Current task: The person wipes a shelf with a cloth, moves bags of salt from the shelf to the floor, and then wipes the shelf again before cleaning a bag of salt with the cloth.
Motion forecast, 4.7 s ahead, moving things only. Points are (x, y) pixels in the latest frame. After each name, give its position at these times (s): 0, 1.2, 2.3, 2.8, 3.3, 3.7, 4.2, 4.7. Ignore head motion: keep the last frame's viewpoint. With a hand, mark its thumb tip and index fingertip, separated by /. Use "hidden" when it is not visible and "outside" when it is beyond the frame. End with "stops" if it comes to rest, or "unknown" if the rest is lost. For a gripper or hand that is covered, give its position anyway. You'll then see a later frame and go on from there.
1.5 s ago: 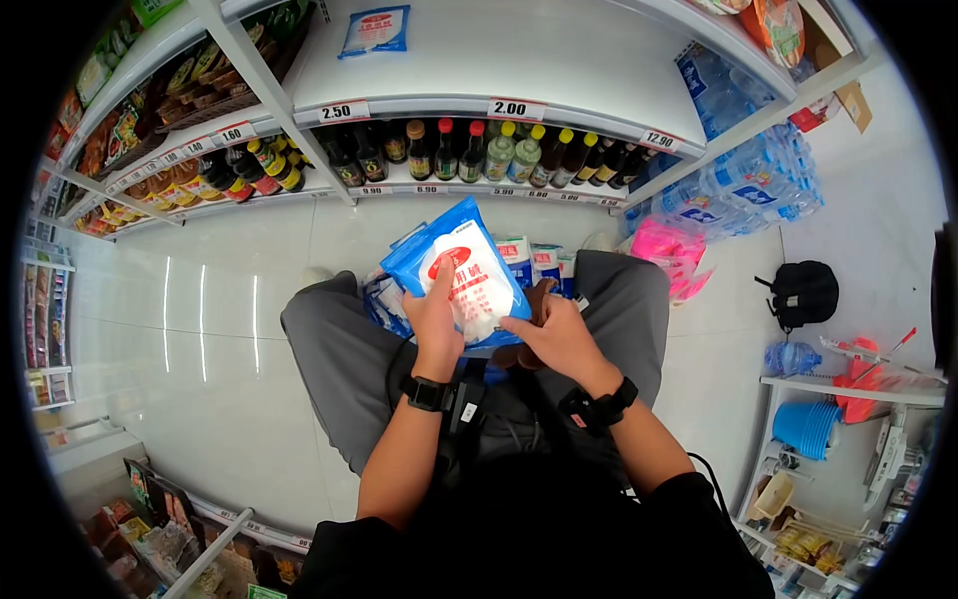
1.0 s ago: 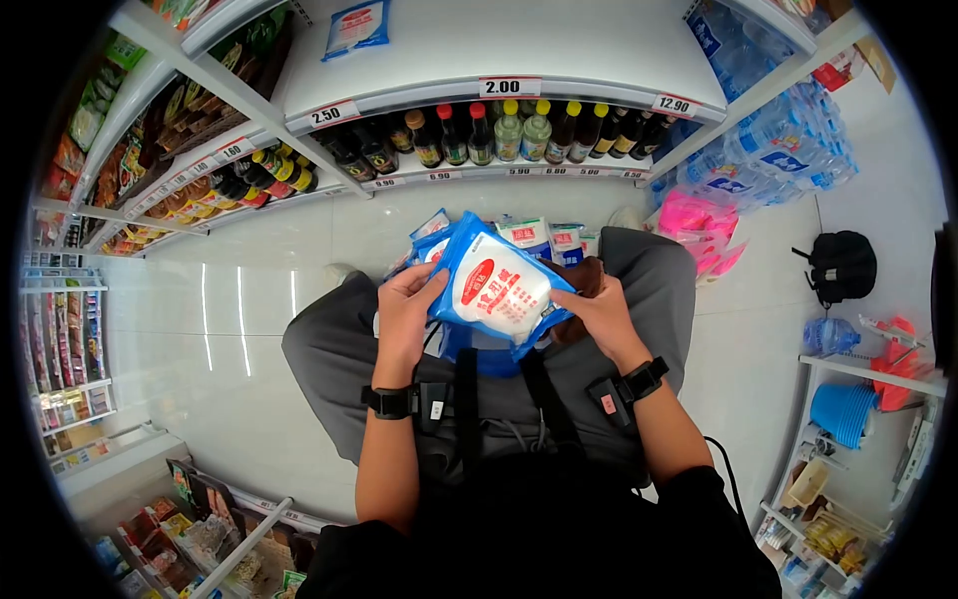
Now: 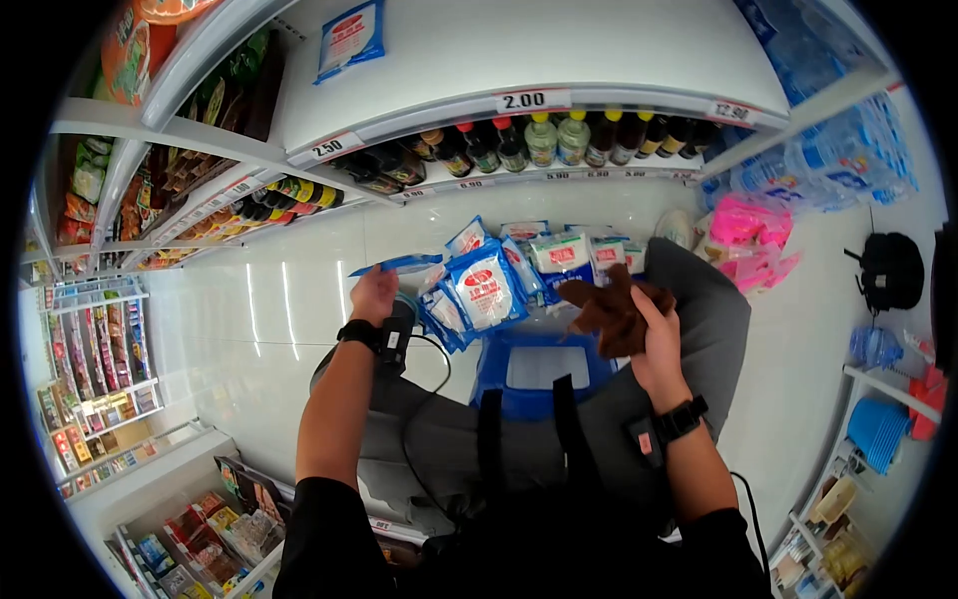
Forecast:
blue and white salt bag: (395, 265) (431, 270) stops
blue and white salt bag: (350, 39) (350, 39) (366, 55) (356, 75) (315, 120) (454, 347) (483, 362) (548, 317)
brown cloth: (614, 310) (571, 278) (592, 265) (590, 269) (592, 315) (589, 355) (629, 402) (442, 383)
left hand: (375, 263)/(379, 264) (424, 278)/(428, 277) (390, 27)/(348, 24) (363, 58)/(355, 57) (280, 117)/(332, 94) (397, 346)/(447, 305) (405, 346)/(481, 323) (437, 357)/(474, 316)
right hand: (640, 287)/(635, 280) (587, 262)/(585, 255) (608, 250)/(597, 247) (598, 257)/(591, 259) (613, 292)/(605, 281) (628, 341)/(614, 319) (599, 416)/(629, 378) (461, 422)/(412, 378)

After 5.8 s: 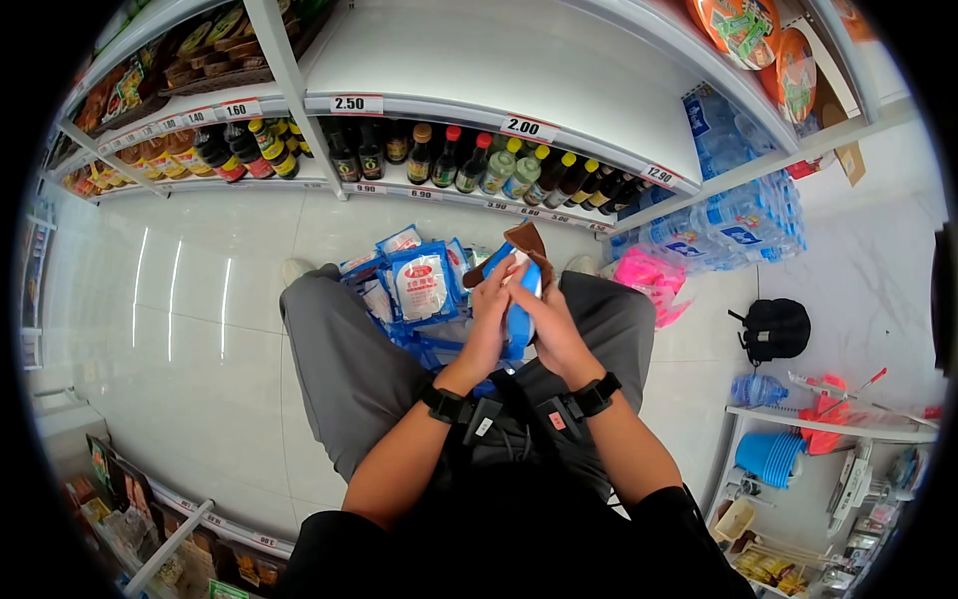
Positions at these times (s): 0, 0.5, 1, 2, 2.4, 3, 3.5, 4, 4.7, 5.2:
blue and white salt bag: (516, 302) (498, 307) (477, 300) (519, 329) (442, 284) (507, 319) (487, 284) (531, 295) (490, 333) (495, 366)
brown cloth: (519, 250) (557, 274) (532, 260) (475, 291) (509, 264) (523, 274) (548, 317) (582, 301) (538, 257) (497, 280)
left hand: (502, 283)/(513, 254) (453, 290)/(499, 284) (440, 270)/(489, 250) (437, 285)/(477, 267) (449, 279)/(481, 262) (497, 289)/(518, 282) (449, 264)/(482, 257) (495, 277)/(473, 251) (451, 280)/(510, 263) (446, 302)/(493, 275)
right hand: (517, 277)/(517, 257) (524, 294)/(531, 261) (513, 332)/(522, 300) (459, 375)/(466, 311) (475, 322)/(498, 266) (511, 270)/(509, 251) (571, 297)/(546, 304) (562, 320)/(569, 303) (519, 340)/(517, 293) (477, 313)/(484, 270)

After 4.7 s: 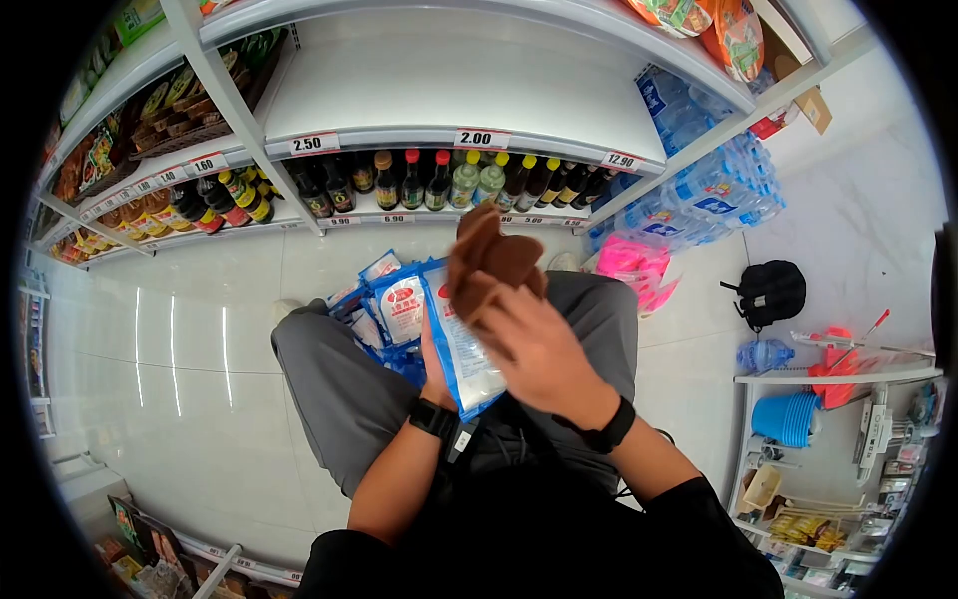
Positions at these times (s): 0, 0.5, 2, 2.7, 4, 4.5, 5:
blue and white salt bag: (464, 344) (475, 375) (360, 208) (362, 207) (328, 184) (378, 196) (380, 184)
brown cloth: (491, 265) (461, 292) (431, 80) (372, 47) (334, 47) (295, 82) (279, 107)
left hand: (420, 299)/(473, 274) (419, 321)/(461, 288) (327, 192)/(378, 179) (332, 189)/(380, 186) (305, 198)/(327, 155) (348, 183)/(397, 170) (343, 172)/(399, 160)
right hand: (486, 347)/(475, 302) (447, 327)/(449, 285) (403, 95)/(424, 73) (357, 66)/(353, 59) (308, 65)/(305, 57) (287, 106)/(283, 100) (290, 135)/(283, 133)

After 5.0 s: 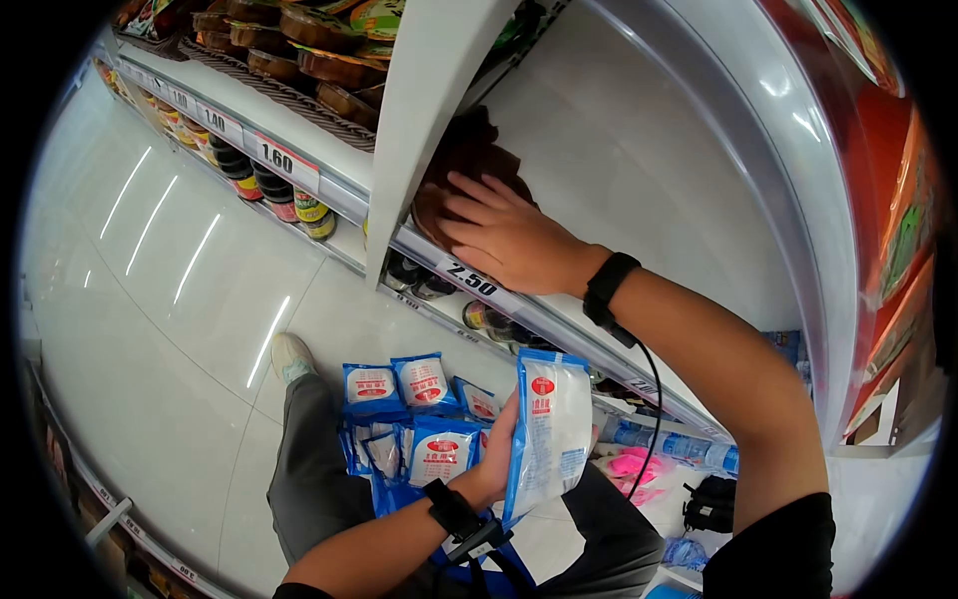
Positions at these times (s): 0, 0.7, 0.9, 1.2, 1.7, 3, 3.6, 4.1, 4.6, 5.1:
blue and white salt bag: (551, 430) (540, 435) (534, 433) (533, 431) (529, 434) (511, 423) stops
brown cloth: (469, 175) (553, 158) (543, 137) (480, 170) (620, 209) (473, 200) (623, 197) (554, 244) (540, 219) (552, 208)
left hand: (514, 379)/(577, 391) (512, 383)/(567, 392) (504, 381)/(560, 392) (501, 379)/(562, 387) (496, 384)/(559, 392) (469, 374)/(542, 384) (471, 377)/(539, 381) (479, 373)/(548, 384) (483, 374)/(552, 388) (483, 379)/(547, 392)
right hand: (462, 249)/(448, 224) (560, 133)/(558, 127) (528, 160)/(525, 132) (490, 214)/(469, 185) (627, 178)/(630, 160) (505, 267)/(483, 240) (624, 202)/(628, 179) (570, 298)/(555, 258) (546, 187)/(540, 161) (537, 261)/(536, 215)

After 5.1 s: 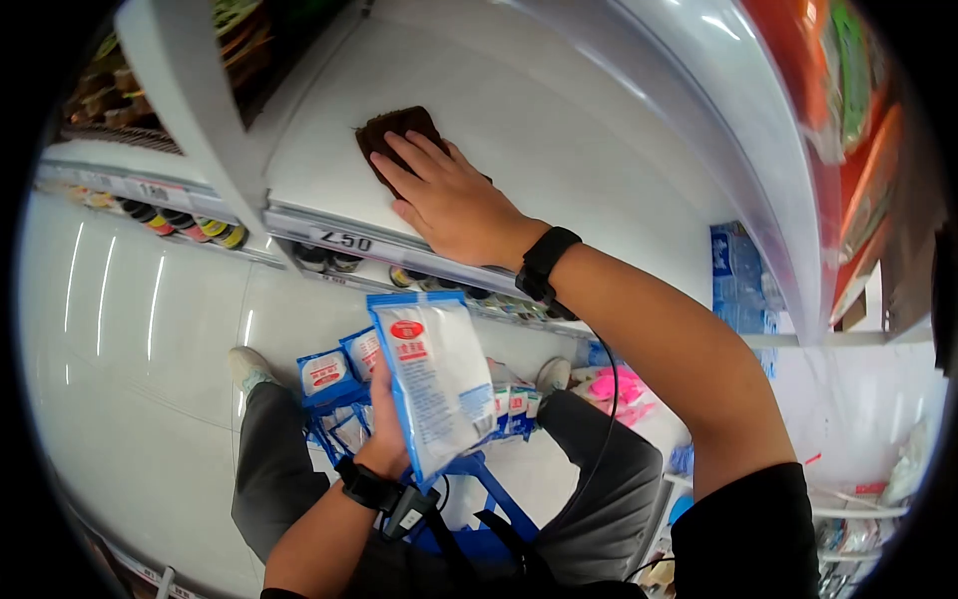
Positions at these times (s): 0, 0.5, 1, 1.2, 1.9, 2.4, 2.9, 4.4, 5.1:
brown cloth: (401, 142) (599, 212) (657, 294) (672, 313) (680, 322) (700, 306) (623, 231) (425, 58) (546, 113)
left hand: (383, 339)/(462, 336) (383, 349)/(442, 345) (399, 347)/(447, 346) (396, 346)/(441, 345) (390, 343)/(431, 343) (393, 339)/(445, 340) (391, 346)/(468, 346) (355, 335)/(438, 322) (393, 344)/(473, 337)
right hand: (400, 202)/(386, 155) (599, 249)/(602, 214) (669, 277)/(672, 259) (687, 289)/(688, 274) (691, 304)/(695, 301) (701, 324)/(704, 318) (642, 208)/(640, 189) (418, 54)/(421, 33) (556, 118)/(558, 94)

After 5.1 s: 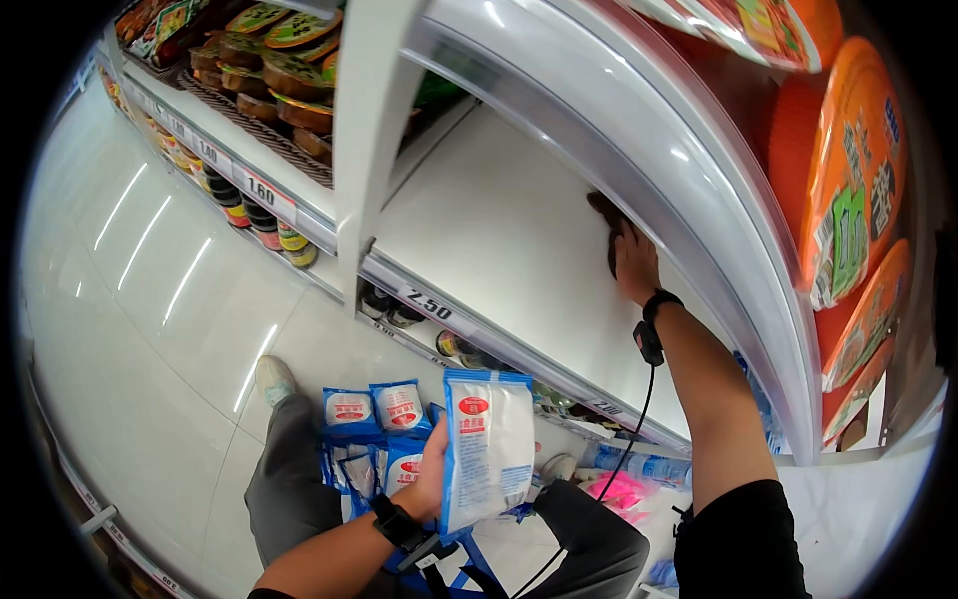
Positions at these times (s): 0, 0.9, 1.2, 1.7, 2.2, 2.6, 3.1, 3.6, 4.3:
blue and white salt bag: (488, 448) (563, 525) (599, 527) (567, 471) (575, 465) (561, 475) (544, 476) (556, 481) (587, 487)
brown cloth: (611, 229) (685, 349) (685, 349) (662, 338) (637, 326) (414, 218) (477, 249) (632, 310) hidden
left hand: (449, 402)/(517, 413) (533, 502)/(567, 498) (628, 494)/(617, 489) (694, 353)/(702, 328) (671, 306)/(657, 299) (424, 202)/(434, 181) (496, 243)/(506, 207) (634, 318)/(649, 285) unknown
right hand: (620, 237)/(625, 215) (616, 510)/(569, 504) (618, 532)/(591, 511) (575, 468)/(564, 458) (580, 471)/(568, 457) (567, 482)/(554, 470) (552, 483)/(538, 473) (563, 496)/(549, 482) (588, 510)/(577, 486)

